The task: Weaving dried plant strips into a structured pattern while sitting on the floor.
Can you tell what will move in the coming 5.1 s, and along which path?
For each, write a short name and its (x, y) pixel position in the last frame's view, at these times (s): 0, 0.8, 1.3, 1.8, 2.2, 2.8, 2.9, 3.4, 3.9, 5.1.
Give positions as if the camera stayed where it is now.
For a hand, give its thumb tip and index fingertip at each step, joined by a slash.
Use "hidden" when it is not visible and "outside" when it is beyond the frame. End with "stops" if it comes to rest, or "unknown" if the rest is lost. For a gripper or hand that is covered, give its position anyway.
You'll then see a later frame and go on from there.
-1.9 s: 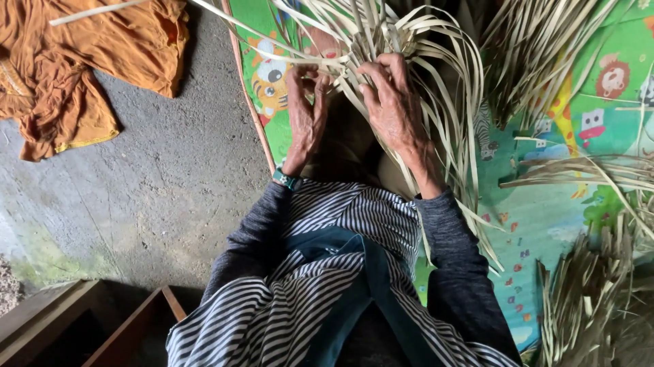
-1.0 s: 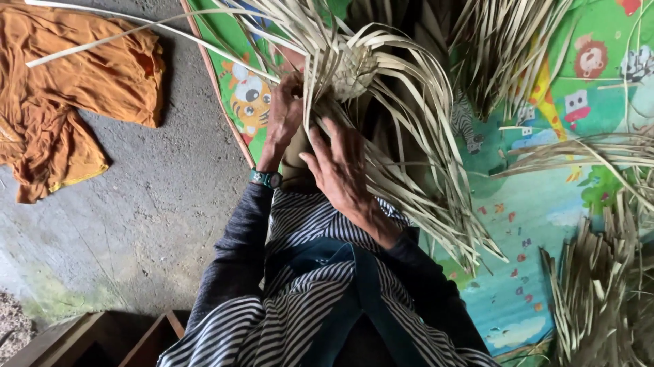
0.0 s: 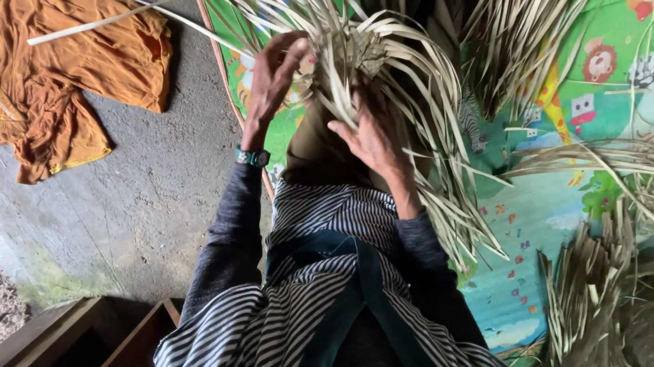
partly woven basket with long loose strips: (356, 55) (362, 65) (367, 70) (366, 69) stops
single long dried plant strip: hidden hidden hidden hidden hidden (515, 109) (544, 101) (631, 154) (394, 27) (325, 46)
left hand: (304, 48)/(305, 35) (346, 58)/(332, 68) (352, 60)/(342, 64) (341, 53)/(332, 49) (295, 49)/(299, 53) (281, 54)/(291, 61) (283, 56)/(292, 61) (279, 61)/(286, 63) (361, 140)/(360, 127) (300, 71)/(297, 63)
right hand: (328, 123)/(352, 75) (452, 53)/(441, 54) (465, 158)/(467, 159) (465, 124)/(473, 108) (455, 115)/(465, 99) (507, 122)/(511, 119) (533, 131)/(544, 125) outside (371, 94)/(360, 82) (353, 35)/(360, 41)

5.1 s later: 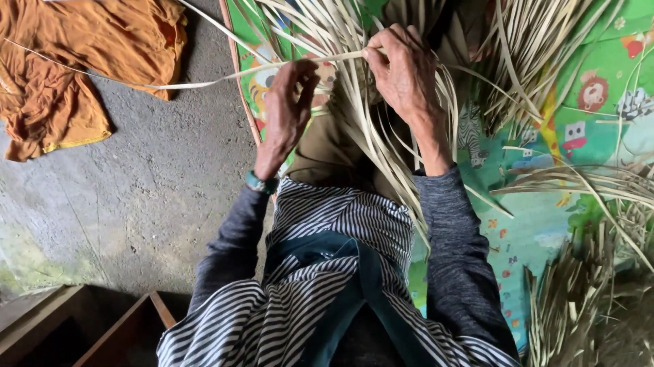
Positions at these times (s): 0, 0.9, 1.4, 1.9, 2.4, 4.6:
single long dried plant strip: (342, 56) (354, 51) (352, 47) (356, 52) (365, 62) hidden
left hand: (315, 78)/(314, 70) (347, 56)/(348, 68) (347, 62)/(349, 61) (350, 66)/(353, 67) (345, 76)/(343, 60) (371, 84)/(363, 84)
right hand: (369, 48)/(376, 55) (363, 55)/(371, 37) (359, 51)/(355, 49) (362, 77)/(353, 71) (363, 43)/(362, 49) (444, 142)/(446, 119)

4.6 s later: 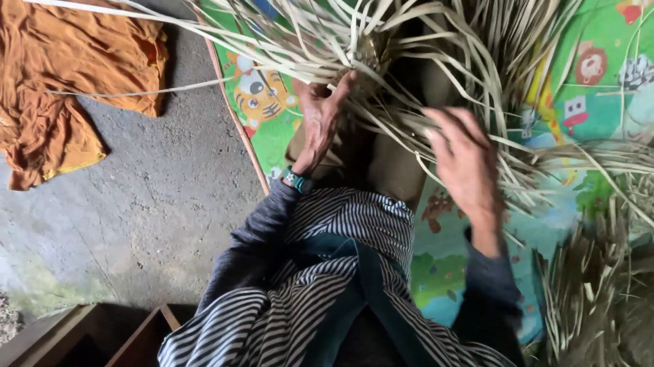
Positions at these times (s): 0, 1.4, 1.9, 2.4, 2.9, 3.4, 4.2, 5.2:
left hand: (351, 80)/(344, 80) (343, 91)/(303, 115) (331, 76)/(323, 106) (332, 76)/(324, 107) (338, 75)/(335, 96) (337, 74)/(328, 60) (340, 78)/(339, 74) (306, 73)/(301, 89)
right hand: (429, 132)/(428, 108) (253, 148)/(249, 143) (348, 87)/(351, 69) (357, 83)/(363, 99) (346, 96)/(353, 104) (343, 105)/(344, 77) (338, 122)/(353, 91) (326, 108)/(338, 73)

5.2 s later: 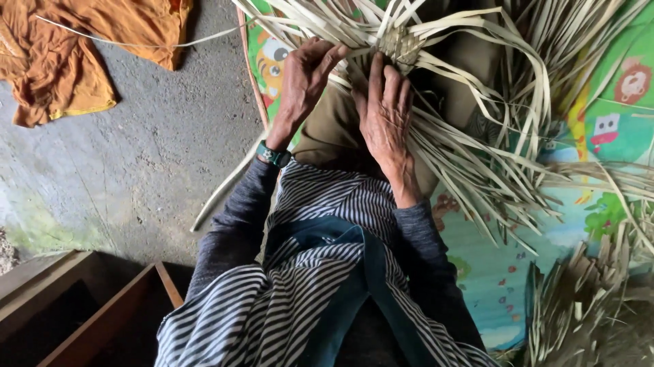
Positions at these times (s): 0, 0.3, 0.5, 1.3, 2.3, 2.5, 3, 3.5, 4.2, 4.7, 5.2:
left hand: (346, 51)/(336, 67) (344, 59)/(341, 61) (346, 59)/(341, 62) (346, 59)/(351, 50) (354, 61)/(352, 69) (351, 65)/(350, 64) (351, 67)/(349, 67) (352, 62)/(345, 68) (354, 68)/(356, 67) (354, 67)/(352, 62) (351, 71)/(354, 70)
right hand: (356, 92)/(378, 56) (356, 94)/(376, 55) (358, 99)/(374, 60) (335, 39)/(345, 41) (383, 79)/(377, 69) (374, 78)/(372, 75) (365, 80)/(369, 84) (370, 79)/(379, 83) (354, 42)/(367, 62) (362, 68)/(357, 41) (354, 64)/(370, 62)

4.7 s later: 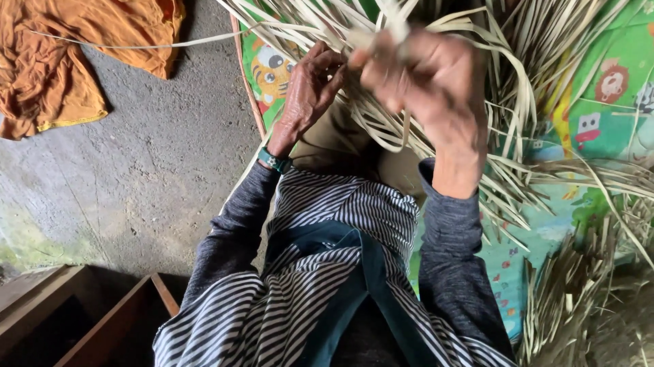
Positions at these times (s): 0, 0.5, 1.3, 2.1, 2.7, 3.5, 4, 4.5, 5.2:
partly woven basket with long loose strips: (382, 49) (385, 49) (388, 51) (388, 60) (383, 63) stops
left hand: (348, 75)/(346, 70) (345, 79)/(348, 78) (342, 75)/(341, 78) (353, 71)/(348, 81) (359, 75)/(349, 83) (347, 84)/(348, 86) (346, 82)/(347, 80) (356, 82)/(356, 77) (349, 81)/(352, 78)
right hand: (359, 77)/(354, 51) (347, 72)/(363, 70) (346, 61)/(360, 66) (388, 114)/(386, 104) (375, 97)/(380, 104) (374, 92)/(378, 120) (357, 104)/(367, 109) (357, 70)/(357, 73) (352, 62)/(369, 58)

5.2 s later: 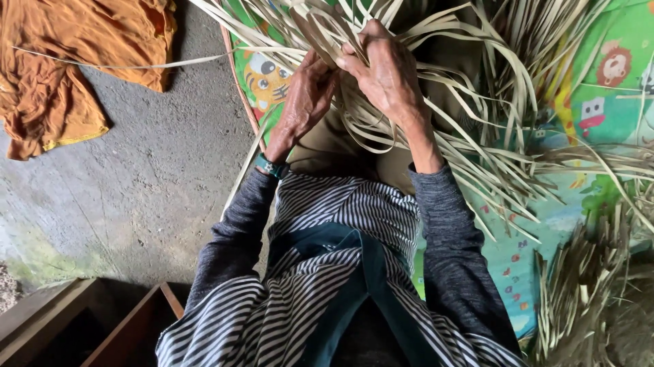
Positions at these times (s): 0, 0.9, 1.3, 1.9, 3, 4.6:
left hand: (339, 76)/(342, 73) (347, 70)/(346, 76) (348, 77)/(344, 85) (350, 76)/(344, 81) (349, 77)/(351, 79) (357, 77)/(354, 77)
right hand: (341, 57)/(357, 52) (365, 106)/(360, 107) (371, 115)/(375, 109) (368, 91)/(373, 99) (352, 70)/(354, 96) (364, 100)/(365, 98)

